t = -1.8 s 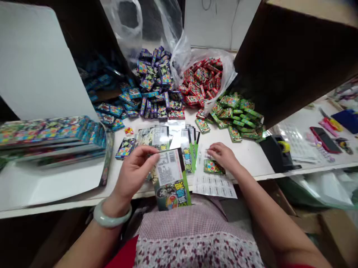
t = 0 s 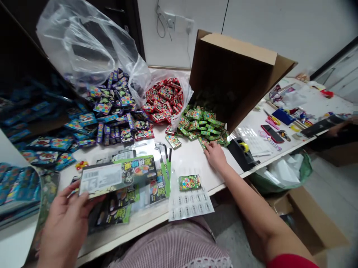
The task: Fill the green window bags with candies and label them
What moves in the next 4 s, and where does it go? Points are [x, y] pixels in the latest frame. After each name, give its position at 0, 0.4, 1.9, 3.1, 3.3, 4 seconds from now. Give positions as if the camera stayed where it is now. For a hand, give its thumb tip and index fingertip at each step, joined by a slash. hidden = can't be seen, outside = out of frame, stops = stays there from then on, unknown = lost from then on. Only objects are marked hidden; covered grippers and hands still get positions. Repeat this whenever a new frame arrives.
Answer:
green and black window pack: [119, 176] hidden [140, 193] [135, 188] [121, 191] [116, 188]
small green candy box: [205, 143] [202, 148] [164, 184] hidden hidden hidden
small red candy box: [144, 135] [144, 135] [144, 135] [144, 135] [144, 135] [158, 139]
right hand: [206, 150]/[203, 145] [202, 156]/[204, 147] [174, 195]/[157, 177] [153, 170]/[147, 162] [153, 132]/[152, 130] [158, 131]/[157, 128]

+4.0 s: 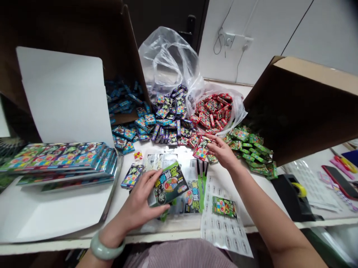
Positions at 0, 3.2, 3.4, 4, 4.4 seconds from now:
small purple candy box: hidden hidden [198, 141] [203, 164] [203, 166]

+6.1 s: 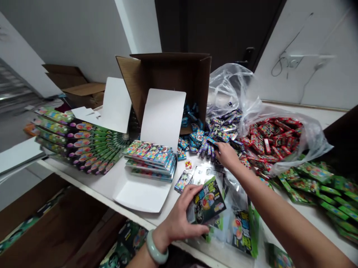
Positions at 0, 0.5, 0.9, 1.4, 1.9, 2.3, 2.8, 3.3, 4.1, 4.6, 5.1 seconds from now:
green and black window pack: [207, 203] [203, 196] [212, 201] [215, 202] [232, 210] [242, 227] [238, 215] [235, 240] [240, 252] [234, 259] [232, 257]
small blue candy box: [213, 141] [228, 156] [244, 189] [265, 208] [276, 200] [276, 234] hidden hidden hidden hidden hidden
left hand: [209, 237]/[203, 187] [203, 221]/[198, 184] [211, 224]/[208, 189] [215, 223]/[213, 190] [227, 231]/[230, 195] [234, 249]/[242, 208] [235, 241]/[232, 197] [227, 225]/[221, 193] [224, 216]/[222, 214] [227, 217]/[225, 217] [224, 229]/[225, 226]
right hand: [216, 151]/[214, 147] [232, 157]/[229, 158] [255, 194]/[250, 188] [261, 201]/[258, 182] [273, 218]/[272, 191] [283, 256]/[259, 216] [256, 231]/[251, 208] [254, 220]/[258, 203] [247, 226]/[250, 227] [241, 225]/[244, 227] [246, 237]/[243, 235]

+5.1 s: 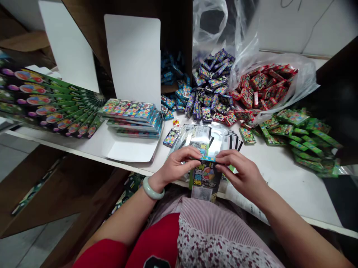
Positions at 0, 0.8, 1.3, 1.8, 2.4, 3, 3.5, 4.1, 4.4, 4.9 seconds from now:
green and black window pack: [205, 179] [227, 173] [224, 172] [222, 174] [211, 174] [209, 176] [128, 97] [173, 107] stops
small green candy box: [257, 182] [257, 182] [257, 182] [257, 182] [257, 182] [257, 182] [257, 182] [260, 178] [296, 176] [313, 180]
white sheet of seal stickers: [246, 199] [246, 199] [246, 199] [246, 199] [246, 199] [246, 199] [246, 199] [246, 199] [246, 199] [268, 180]
left hand: [200, 163]/[201, 160] [203, 150]/[201, 149] [202, 150]/[201, 148] [205, 152]/[204, 150] [207, 152]/[208, 153] [209, 171]/[209, 158] [122, 107]/[132, 99] [235, 168]/[240, 160] [246, 161]/[249, 152] [255, 148]/[251, 147]
right hand: [219, 166]/[216, 165] [247, 154]/[244, 152] [253, 159]/[246, 155] [261, 150]/[259, 154] [212, 149]/[217, 154] [211, 152]/[211, 152] [230, 157]/[225, 156] [262, 183]/[256, 170] [293, 180]/[295, 171] [280, 165]/[284, 153]

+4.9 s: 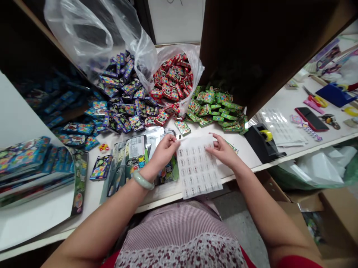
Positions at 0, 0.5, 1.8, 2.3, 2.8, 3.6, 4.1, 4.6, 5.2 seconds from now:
green and black window pack: [135, 157] [135, 157] [135, 157] [135, 157] [135, 157] [135, 157] [135, 157] [135, 157] [143, 173]
small green candy box: [232, 149] [232, 149] [232, 149] [232, 149] [232, 149] [232, 149] [216, 152] [202, 165] hidden
white sheet of seal stickers: [199, 167] [194, 170] [191, 178] [187, 182] [186, 186] [188, 180] [196, 169] [199, 179] [199, 179]
left hand: [180, 142]/[178, 143] [180, 152]/[181, 146] [175, 160]/[173, 158] [177, 161]/[176, 163] [180, 165]/[180, 164] [180, 163]/[177, 162] [187, 148]/[185, 150] [154, 156]/[153, 146] [137, 181]/[130, 167]
right hand: [206, 147]/[208, 134] [204, 152]/[205, 145] [205, 160]/[209, 165] [197, 166]/[202, 169] [192, 169]/[193, 168] [201, 158]/[203, 147] [218, 159]/[215, 151] [206, 170]/[200, 164] [135, 159]/[135, 146]

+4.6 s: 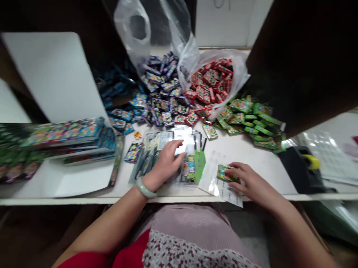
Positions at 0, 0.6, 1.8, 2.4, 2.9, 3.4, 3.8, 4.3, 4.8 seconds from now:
green and black window pack: [161, 149] [167, 165] [159, 157] [147, 175] [135, 172] [158, 191] [156, 197] [145, 193] [142, 198]
left hand: [183, 153]/[184, 143] [162, 171]/[158, 157] [148, 166]/[153, 155] [134, 158]/[140, 146] [120, 186]/[136, 172] [148, 166]/[142, 144] [142, 158]/[147, 160] [140, 160]/[140, 159] [136, 168]/[137, 169]
right hand: [231, 180]/[225, 172] [163, 151]/[164, 138] [157, 159]/[167, 156] unknown

